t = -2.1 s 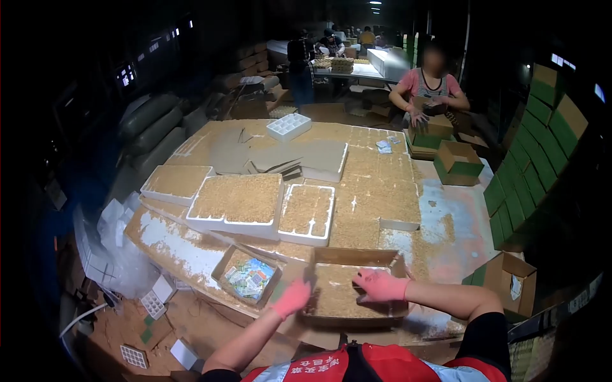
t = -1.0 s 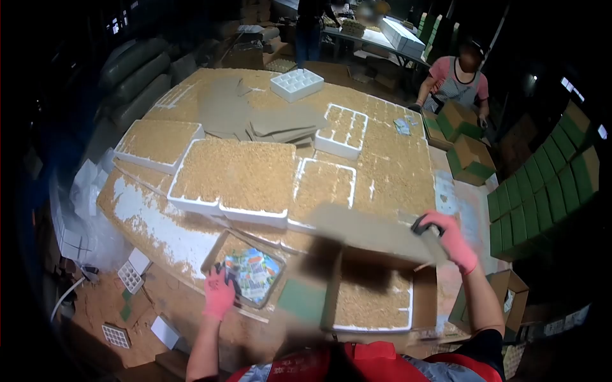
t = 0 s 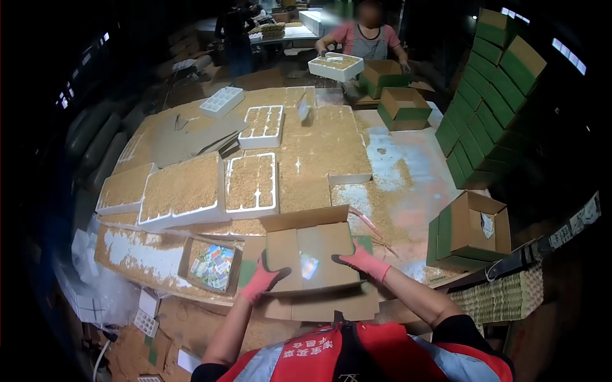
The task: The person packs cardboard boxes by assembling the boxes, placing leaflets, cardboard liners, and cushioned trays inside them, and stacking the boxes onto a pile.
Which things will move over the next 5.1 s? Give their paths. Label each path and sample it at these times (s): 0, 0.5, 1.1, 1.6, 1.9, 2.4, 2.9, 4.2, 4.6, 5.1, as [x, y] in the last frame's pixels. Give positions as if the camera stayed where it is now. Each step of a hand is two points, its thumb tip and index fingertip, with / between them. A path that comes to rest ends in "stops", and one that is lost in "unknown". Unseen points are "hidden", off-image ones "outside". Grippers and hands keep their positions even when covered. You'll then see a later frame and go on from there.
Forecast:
green and brown cardboard box: [310, 253] [405, 217] [492, 226] [492, 216] stops
green and brown cardboard box: hidden hidden [378, 277] [319, 284] [312, 304] [346, 297] [303, 281] [284, 270] [287, 273] [279, 269]
foam tray with husk cushioning: [251, 183] [251, 183] [251, 183] [251, 183] [251, 183] [251, 183] [251, 183] [251, 183] [253, 182] [300, 256]
cardboard liner sheet: [320, 256] [421, 195] [505, 222] [500, 218] stops
left hand: [286, 270]/[272, 251] [385, 232]/[399, 226] [482, 222]/[472, 221] [280, 290]/[270, 277] [306, 307]/[305, 277] [304, 344]/[322, 339] [305, 285]/[300, 263] [232, 286]/[224, 270] [232, 284]/[224, 269] [240, 249]/[246, 244]
right hand: [337, 261]/[348, 243] [501, 215]/[512, 212] [517, 248]/[528, 231] [361, 321]/[349, 311] [386, 308]/[375, 290] [328, 249]/[308, 220] [338, 280]/[331, 263] [251, 236]/[254, 224] [266, 193]/[285, 187] [337, 236]/[330, 220]

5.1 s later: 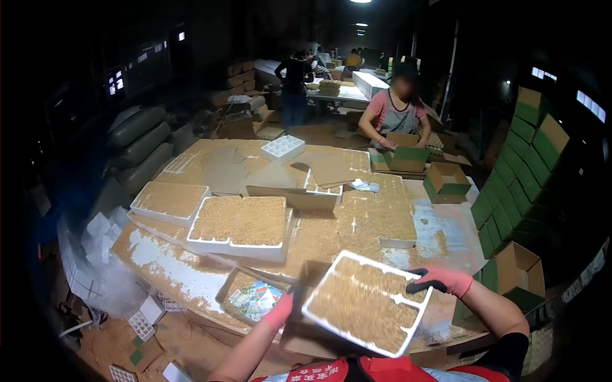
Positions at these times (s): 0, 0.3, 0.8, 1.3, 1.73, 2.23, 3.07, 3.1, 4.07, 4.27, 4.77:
green and brown cardboard box: [320, 315] [343, 323] [348, 307] [347, 313] [347, 313] [326, 298] [324, 306] [330, 302] [528, 266] stops
green and brown cardboard box: [404, 322] [404, 322] [404, 322] [404, 322] [404, 322] [404, 322] [404, 322] [404, 322] [404, 322] [404, 322] [356, 348]
foam tray with husk cushioning: [366, 302] [350, 307] [335, 308] [335, 310] [335, 310] hidden hidden hidden hidden hidden hidden
cardboard liner sheet: [296, 200] [296, 200] [296, 200] [285, 196] [330, 258] [349, 300] [349, 306] [359, 304] [550, 264] [544, 265] hidden
left hand: [303, 290]/[306, 287] [304, 292]/[305, 289] [297, 297]/[294, 291] [249, 295]/[240, 287] [239, 288]/[237, 288] [325, 315]/[330, 301] [308, 297]/[320, 298] [311, 296]/[325, 297] [512, 262]/[499, 255] [435, 279]/[423, 267] [377, 350]/[379, 327]
right hand: [408, 285]/[398, 274] [385, 279]/[382, 282] [342, 302]/[345, 290] [321, 203]/[321, 196] [369, 291]/[359, 280] [356, 322]/[353, 320] [356, 309]/[376, 293] [364, 306]/[382, 289] [540, 306]/[542, 306] [461, 332]/[472, 316] [410, 345]/[405, 331]

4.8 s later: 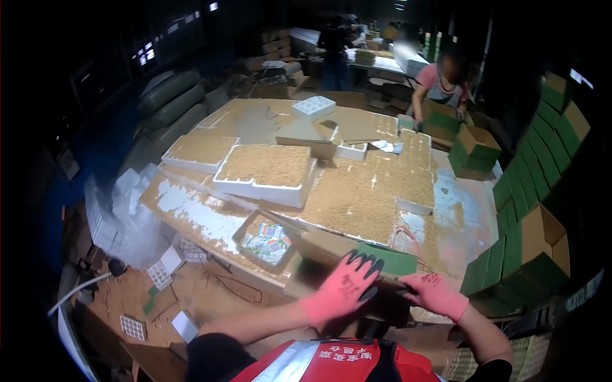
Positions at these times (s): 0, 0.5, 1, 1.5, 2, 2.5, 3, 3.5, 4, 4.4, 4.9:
green and brown cardboard box: [349, 282] [376, 284] [360, 277] [353, 274] [334, 266] [339, 257] [336, 264] [344, 258] [323, 241] [340, 232] [339, 221]
foam tray with husk cushioning: hidden hidden hidden [370, 216] [370, 216] [375, 215] [384, 203] [375, 246] [325, 250] [331, 233] [327, 217]
cardboard liner sheet: [306, 147] [306, 147] [306, 147] [306, 147] [306, 147] [306, 147] [306, 147] [306, 147] [306, 147] [306, 147] [331, 126]
left hand: [371, 291]/[376, 266] [358, 294]/[360, 290] [360, 268]/[363, 248] [358, 295]/[353, 260] [276, 274]/[279, 271] [299, 247]/[297, 242] [295, 259]/[293, 248] [327, 228]/[334, 231] [308, 236]/[305, 237] [288, 155]/[282, 140] [318, 124]/[320, 119]
right hand: [405, 295]/[402, 278] [395, 228]/[389, 212] [397, 258]/[393, 242] [400, 242]/[412, 227] [347, 306]/[327, 294] [388, 222]/[395, 227] [400, 212]/[405, 208] [424, 229]/[412, 221] [351, 236]/[342, 226] [335, 247]/[337, 239] [356, 244]/[358, 231]

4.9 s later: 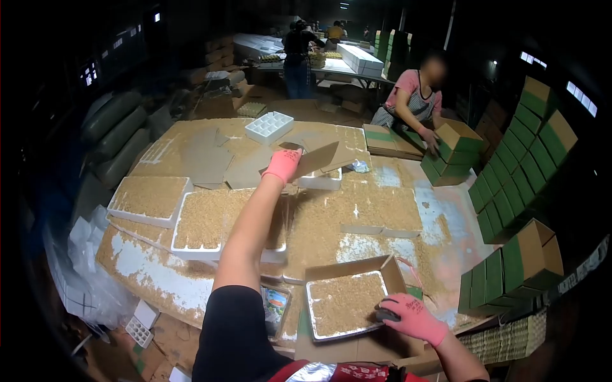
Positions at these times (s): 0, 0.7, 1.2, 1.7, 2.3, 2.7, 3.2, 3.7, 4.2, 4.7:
green and brown cardboard box: [356, 298] [362, 305] [353, 295] [353, 300] [343, 304] [457, 269] [543, 249] [547, 243] stops
green and brown cardboard box: [335, 349] [335, 349] [335, 349] [335, 349] [335, 349] [335, 349] [335, 349] [373, 321] [409, 356] [398, 329]
cardboard liner sheet: [308, 160] [369, 313] [348, 308] [354, 309] [359, 306] [470, 287] [554, 247] [555, 244] hidden hidden
small colorful leaflet: hidden hidden [257, 303] [291, 313] [338, 322] hidden hidden hidden hidden hidden
left hand: [293, 161]/[295, 154] [359, 331]/[356, 330] [258, 303]/[244, 297] [288, 300]/[286, 288] [323, 315]/[322, 306] [450, 286]/[451, 280] [549, 241]/[541, 249] [416, 298]/[409, 282] [409, 348]/[416, 328] [344, 368]/[364, 359]
right hand: [384, 321]/[382, 307] [406, 302]/[402, 283] [363, 326]/[347, 303] [404, 301]/[402, 285] [383, 307]/[386, 288] [553, 277]/[562, 265] [535, 293]/[535, 293] [387, 349]/[380, 338] [437, 341]/[435, 321] [427, 277]/[426, 266]

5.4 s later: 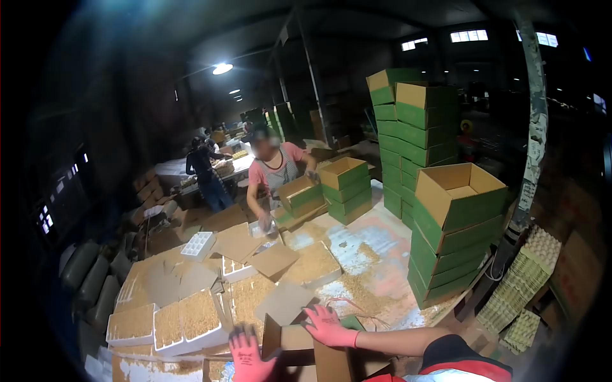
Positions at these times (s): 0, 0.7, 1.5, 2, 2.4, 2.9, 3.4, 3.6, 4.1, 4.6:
green and brown cardboard box: [311, 351] [295, 352] [309, 344] [308, 351] [334, 365] [317, 346] [296, 340] [299, 340] [315, 351] [319, 345]
foam tray with husk cushioning: [202, 317] [202, 317] [199, 316] [237, 313] [318, 345] [312, 350] [292, 341] [296, 342] hidden hidden
cardboard liner sheet: [285, 302] [285, 302] [285, 302] [285, 302] [285, 302] [285, 302] [288, 306] [272, 311] [315, 357] [327, 346]
left hand: [293, 352]/[279, 334] [236, 361]/[236, 355] [269, 356]/[267, 347] [266, 351]/[265, 344] [272, 340]/[281, 336] [252, 334]/[253, 329] [287, 330]/[282, 310] [265, 331]/[264, 324] [313, 381]/[319, 375] [292, 360]/[289, 355]
right hand: [306, 326]/[307, 309] [309, 373]/[286, 375] [211, 324]/[223, 321] [265, 303]/[266, 304] [330, 313]/[328, 315] [327, 357]/[321, 345] [319, 336]/[316, 325] [327, 322]/[325, 314] [327, 354]/[314, 345] [352, 315]/[358, 305]

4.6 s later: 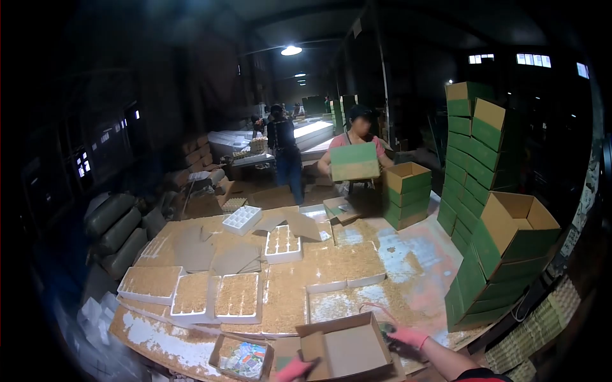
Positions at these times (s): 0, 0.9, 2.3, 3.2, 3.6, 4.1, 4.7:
green and brown cardboard box: [516, 225] [515, 247] hidden hidden hidden hidden hidden
green and brown cardboard box: [346, 349] [506, 186] [511, 205] [511, 205] [511, 205] hidden hidden
green and brown cardboard box: [291, 375] [291, 375] [338, 341] [333, 348] [343, 352] [328, 332] [322, 346]
cardboard liner sheet: [352, 350] [488, 170] hidden hidden hidden hidden hidden
left hand: [315, 359]/[312, 352] [484, 196]/[482, 200] [338, 361]/[345, 343] [332, 355]/[332, 338] [354, 360]/[336, 337] [320, 381]/[319, 380] [289, 357]/[273, 347]
right hand: [388, 326]/[395, 316] [553, 243]/[547, 235] [379, 324]/[373, 306] [356, 324]/[349, 312] [350, 314]/[353, 299] [325, 357]/[314, 341] [338, 320]/[329, 305]

